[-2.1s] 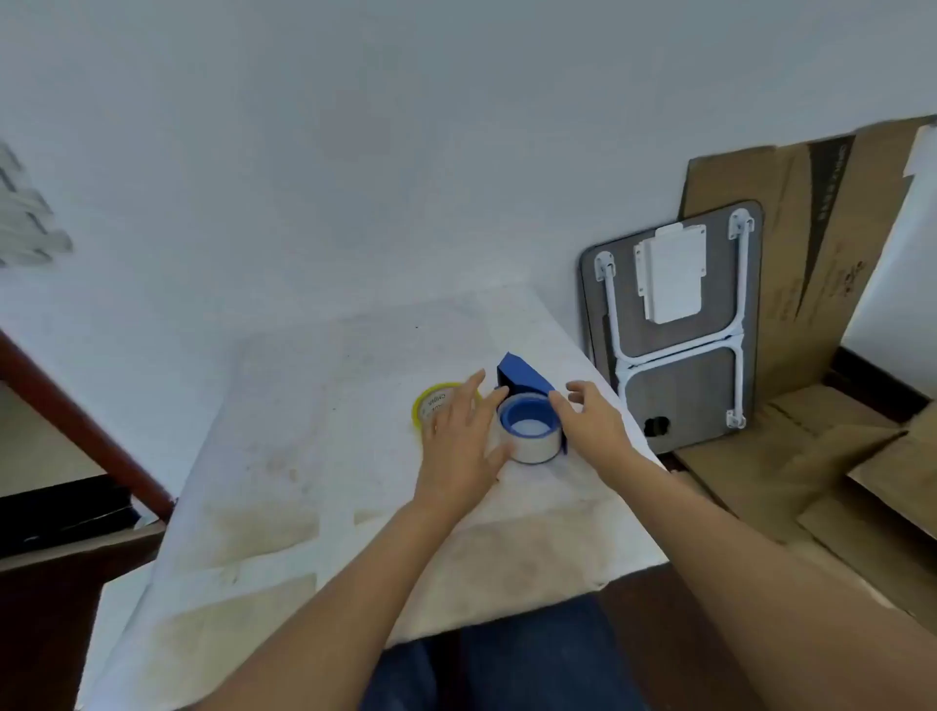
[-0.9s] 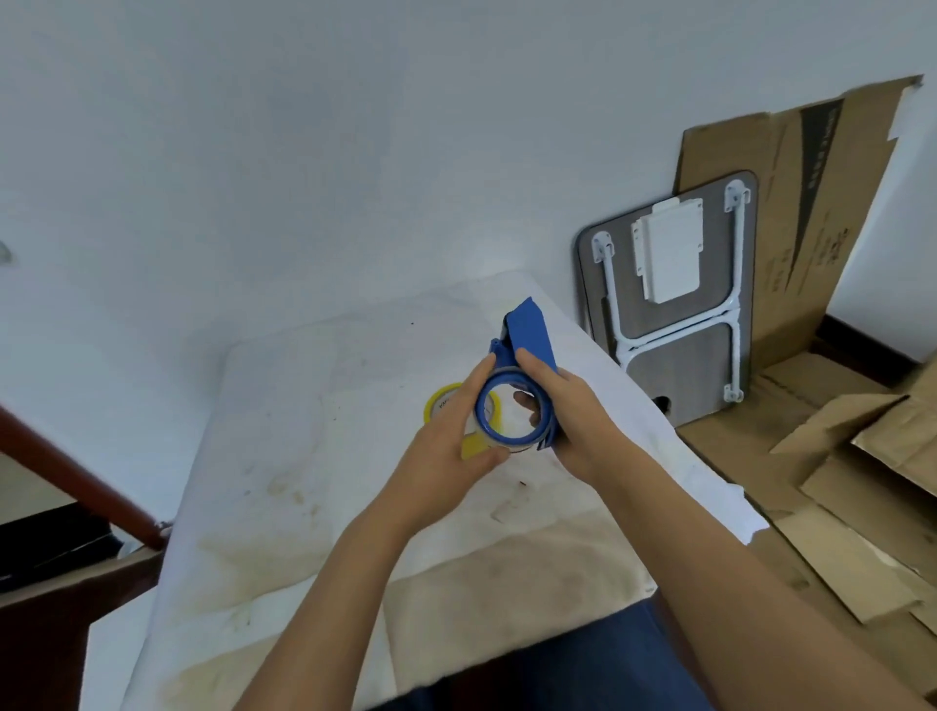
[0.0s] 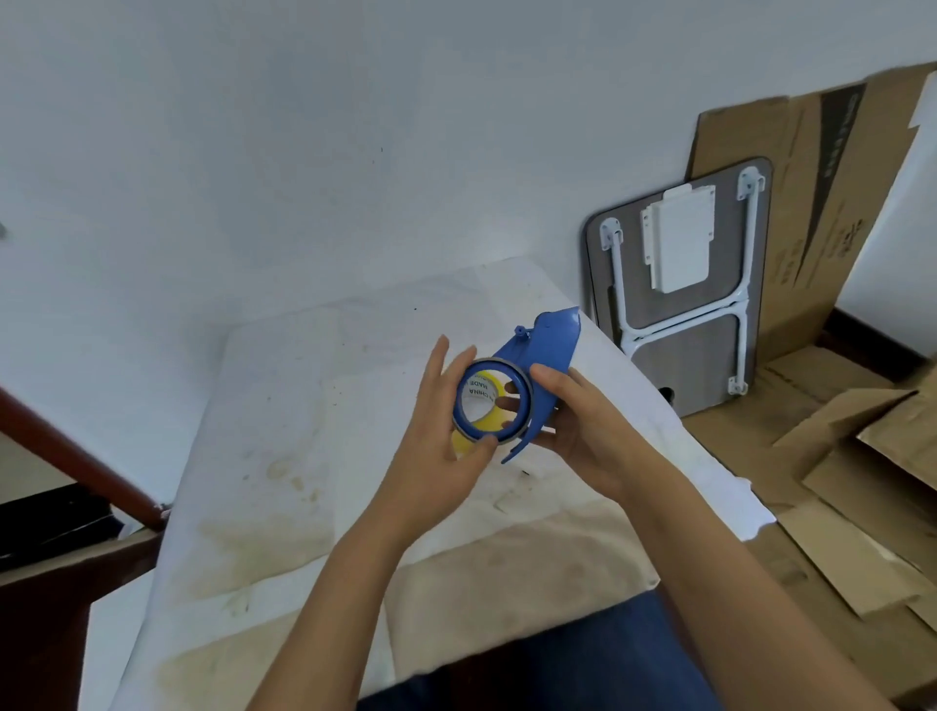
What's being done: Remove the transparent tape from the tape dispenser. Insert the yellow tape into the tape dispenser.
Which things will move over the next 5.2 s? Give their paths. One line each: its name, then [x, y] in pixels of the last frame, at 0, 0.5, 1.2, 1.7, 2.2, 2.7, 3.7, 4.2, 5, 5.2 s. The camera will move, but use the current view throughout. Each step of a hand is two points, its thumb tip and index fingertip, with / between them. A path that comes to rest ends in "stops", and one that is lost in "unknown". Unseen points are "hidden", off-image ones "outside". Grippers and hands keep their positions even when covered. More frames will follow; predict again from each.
blue tape dispenser: [527, 378] [525, 372] [519, 368] [530, 375] [483, 376] [515, 371] [571, 389] [519, 401] [514, 407] [506, 406]
transparent tape roll: [490, 400] [490, 399] [468, 398] [442, 378] [330, 415] [330, 422] stops
yellow tape roll: [480, 410] [480, 410] [480, 410] [480, 410] [480, 410] [480, 410] [454, 395] [443, 397] [450, 414] [453, 415]
left hand: [491, 433]/[474, 350] [497, 437]/[474, 341] [489, 444]/[464, 339] [476, 404]/[416, 332] [363, 430]/[310, 372] [370, 419]/[327, 363] [485, 410]/[432, 340] [472, 427]/[417, 330] [431, 470]/[454, 354] [406, 445]/[467, 358]
right hand: [524, 373]/[512, 366] [517, 367]/[508, 361] [516, 369]/[518, 361] [524, 364]/[540, 350] [494, 351]/[502, 354] [527, 352]/[543, 354] [577, 363]/[590, 372] [517, 390]/[518, 387] [507, 390]/[517, 384] [502, 388]/[513, 381]

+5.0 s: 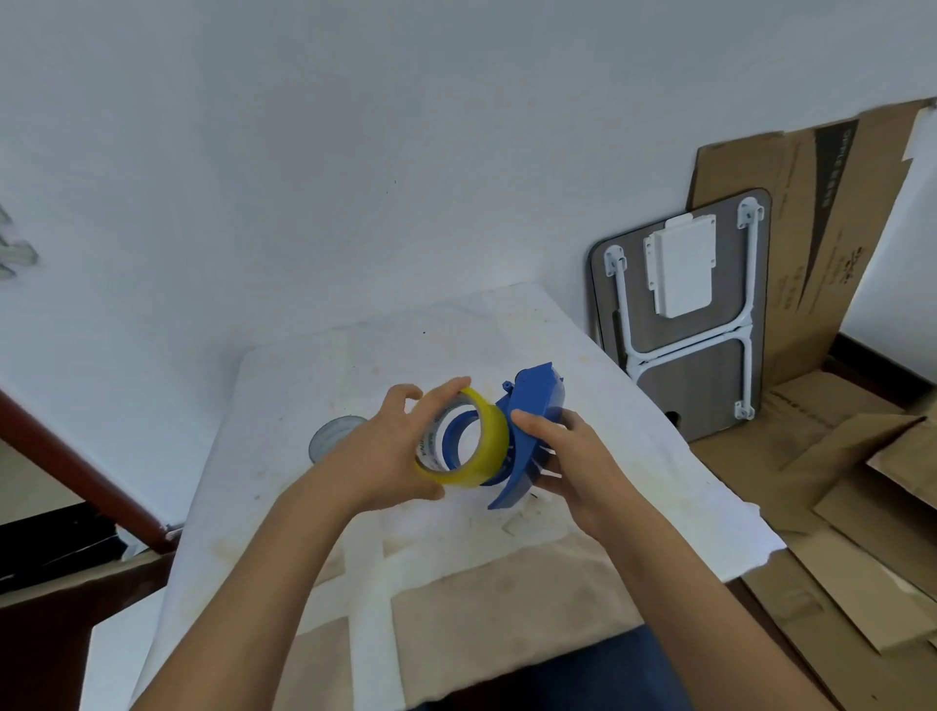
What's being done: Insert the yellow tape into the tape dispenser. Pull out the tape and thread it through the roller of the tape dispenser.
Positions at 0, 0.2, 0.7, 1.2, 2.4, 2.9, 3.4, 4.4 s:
blue tape dispenser: [523, 430] [515, 428] [515, 417] [514, 419] [505, 427] [533, 410] [497, 418] [487, 400]
yellow tape roll: [461, 435] [464, 437] [469, 432] [469, 435] [473, 451] [511, 464] [493, 475] [484, 458]
left hand: [441, 492]/[464, 376] [416, 466]/[477, 381] [506, 422]/[450, 404] [500, 419]/[451, 396] [472, 425]/[463, 387] [460, 412]/[473, 412] [494, 459]/[501, 432] [504, 448]/[463, 395]
right hand: [516, 412]/[525, 407] [511, 410]/[521, 404] [509, 410]/[525, 391] [507, 419]/[525, 391] [496, 438]/[506, 398] [554, 405]/[535, 383] [527, 410]/[519, 403] [478, 418]/[477, 403]

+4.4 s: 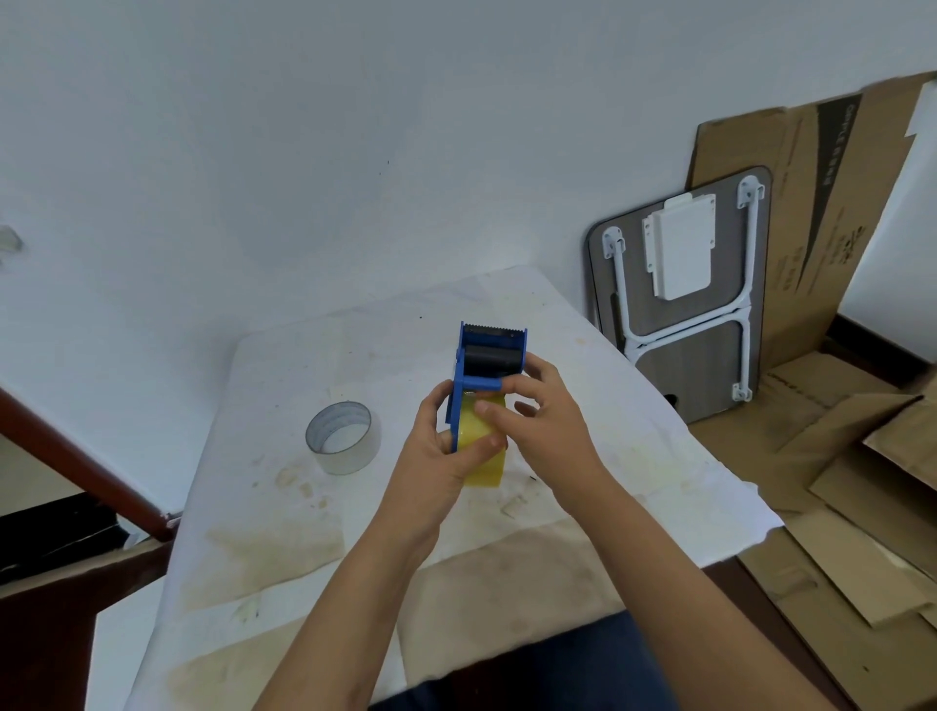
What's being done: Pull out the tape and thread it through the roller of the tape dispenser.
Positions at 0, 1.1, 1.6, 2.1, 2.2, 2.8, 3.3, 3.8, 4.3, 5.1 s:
blue tape dispenser: [485, 383] [479, 401] [482, 404] [479, 411] [477, 412] [478, 411] [478, 417] [476, 427] [469, 431] [476, 433]
yellow tape roll: [482, 441] [502, 462] [500, 468] [494, 475] [492, 476] [485, 476] [485, 482] [474, 496] [464, 498] [476, 500]
left hand: [502, 431]/[460, 379] [505, 435]/[484, 384] [514, 436]/[478, 390] [500, 423]/[478, 396] [502, 425]/[477, 394] [506, 421]/[471, 386] [506, 444]/[475, 396] [502, 438]/[475, 407] [500, 446]/[466, 412] [511, 451]/[472, 411]
right hand: [475, 401]/[474, 386] [498, 396]/[496, 398] [501, 394]/[497, 397] [501, 384]/[495, 386] [498, 386]/[495, 388] [491, 366]/[489, 369] [492, 351]/[491, 356] [483, 345]/[482, 338] [474, 375]/[460, 379] [486, 349]/[470, 358]

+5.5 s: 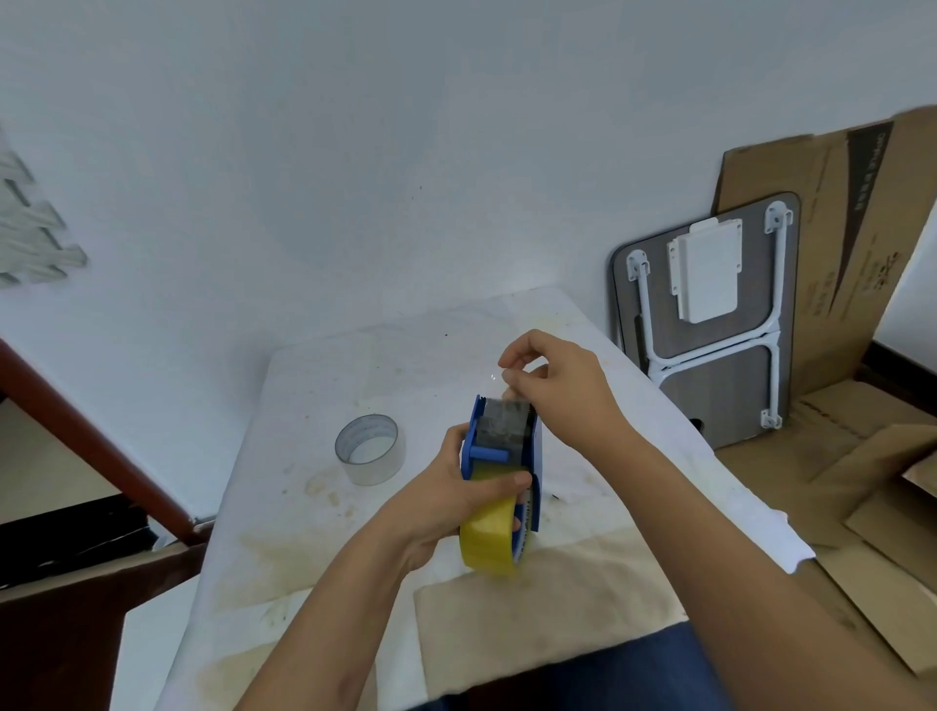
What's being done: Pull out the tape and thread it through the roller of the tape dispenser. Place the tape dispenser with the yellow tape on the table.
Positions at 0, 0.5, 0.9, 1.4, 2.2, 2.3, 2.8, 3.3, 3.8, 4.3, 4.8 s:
blue tape dispenser: [499, 456] [506, 451] [509, 453] [502, 458] [489, 396] [489, 386] [494, 378] [491, 388] [509, 399] [485, 449] [488, 382]
yellow tape roll: [495, 520] [500, 517] [503, 520] [493, 520] [484, 462] [486, 452] [485, 429] [482, 435] [495, 449] hidden hidden
left hand: [533, 477]/[495, 430] [529, 472]/[498, 433] [533, 469]/[498, 428] [534, 483]/[492, 423] [493, 412]/[496, 370] [491, 396]/[493, 366] [471, 392]/[457, 365] [472, 411]/[441, 383] [460, 441]/[453, 404] [428, 392]/[412, 351] [445, 357]/[449, 357]
right hand: [514, 368]/[503, 366] [515, 355]/[500, 353] [524, 353]/[517, 341] [520, 362]/[519, 343] [504, 375]/[493, 380] [511, 355]/[483, 374] [499, 415]/[487, 388] [484, 436]/[499, 397] [543, 407]/[503, 423] [495, 453]/[514, 416] [496, 392]/[507, 362]

